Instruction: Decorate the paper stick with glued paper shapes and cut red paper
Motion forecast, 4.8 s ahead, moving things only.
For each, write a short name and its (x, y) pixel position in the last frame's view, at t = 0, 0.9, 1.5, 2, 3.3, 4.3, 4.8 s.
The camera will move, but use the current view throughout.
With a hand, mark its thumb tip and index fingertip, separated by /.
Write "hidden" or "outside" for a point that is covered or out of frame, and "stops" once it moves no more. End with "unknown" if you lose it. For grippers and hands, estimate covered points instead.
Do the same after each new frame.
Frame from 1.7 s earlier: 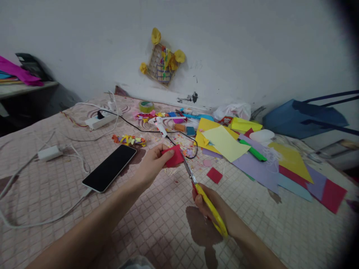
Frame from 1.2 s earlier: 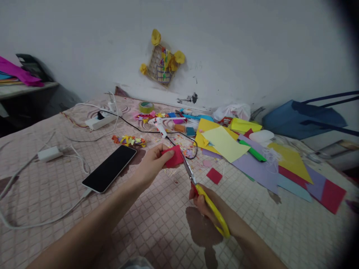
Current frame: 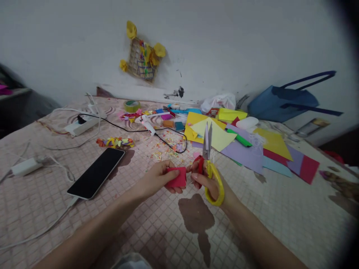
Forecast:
small red paper square: (177, 177) (180, 181) (169, 161) (154, 148) (160, 156) stops
scissors with yellow and red handles: (207, 164) (201, 166) (198, 169) (184, 181) stops
left hand: (183, 170)/(176, 174) (186, 176)/(180, 179) (172, 157)/(168, 160) (153, 143)/(152, 144) (163, 149)/(158, 154) stops
right hand: (191, 174)/(193, 170) (189, 181)/(191, 177) (192, 173)/(188, 177) (179, 190)/(179, 195) (180, 187)/(179, 192) (179, 187)/(180, 193) (177, 187)/(182, 195)

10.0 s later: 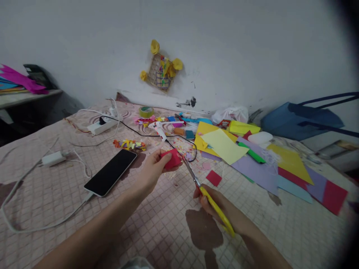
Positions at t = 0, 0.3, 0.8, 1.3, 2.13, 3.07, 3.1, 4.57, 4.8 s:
small red paper square: (172, 159) (172, 159) (179, 170) (180, 165) (176, 160) (168, 153) (168, 152) (177, 161) (177, 161)
scissors with yellow and red handles: (201, 188) (203, 185) (213, 176) (209, 180) (204, 184) hidden hidden (197, 190) (197, 190)
left hand: (174, 154)/(171, 157) (174, 153)/(171, 157) (183, 164)/(176, 168) (182, 162)/(178, 165) (179, 159)/(176, 162) (171, 151)/(170, 152) (170, 151)/(170, 152) (180, 160)/(179, 161) (180, 160)/(180, 160)
right hand: (198, 195)/(197, 203) (202, 191)/(198, 198) (210, 178)/(201, 187) (203, 185)/(198, 191) (201, 190)/(194, 194) unknown

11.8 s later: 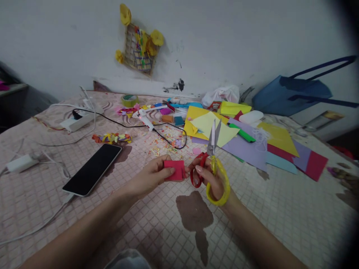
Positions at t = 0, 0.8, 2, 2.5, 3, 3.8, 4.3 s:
small red paper square: (175, 170) (162, 153) (154, 144) (154, 143) (172, 163) (176, 168) (153, 144)
scissors with yellow and red handles: (211, 157) (194, 172) (183, 177) (184, 176) (207, 156) (204, 163) (186, 172)
left hand: (178, 169)/(176, 168) (164, 152)/(161, 154) (156, 144)/(157, 145) (155, 144)/(156, 145) (176, 163)/(170, 166) (178, 165)/(171, 171) (155, 143)/(151, 147)
right hand: (195, 166)/(195, 165) (187, 183)/(181, 183) (183, 188)/(178, 190) (184, 186)/(179, 190) (195, 164)/(194, 166) (192, 168)/(192, 170) (188, 183)/(178, 184)

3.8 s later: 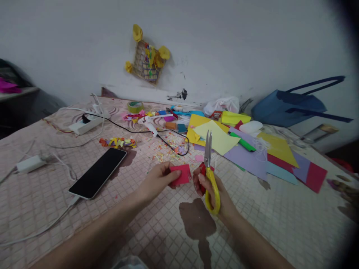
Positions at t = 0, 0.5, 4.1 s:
small red paper square: (181, 174) (160, 150) (166, 157)
scissors with yellow and red handles: (208, 170) (190, 179) hidden
left hand: (183, 171)/(176, 177) (162, 149)/(158, 153) (169, 155)/(167, 156)
right hand: (197, 175)/(196, 176) (193, 189)/(182, 190) unknown

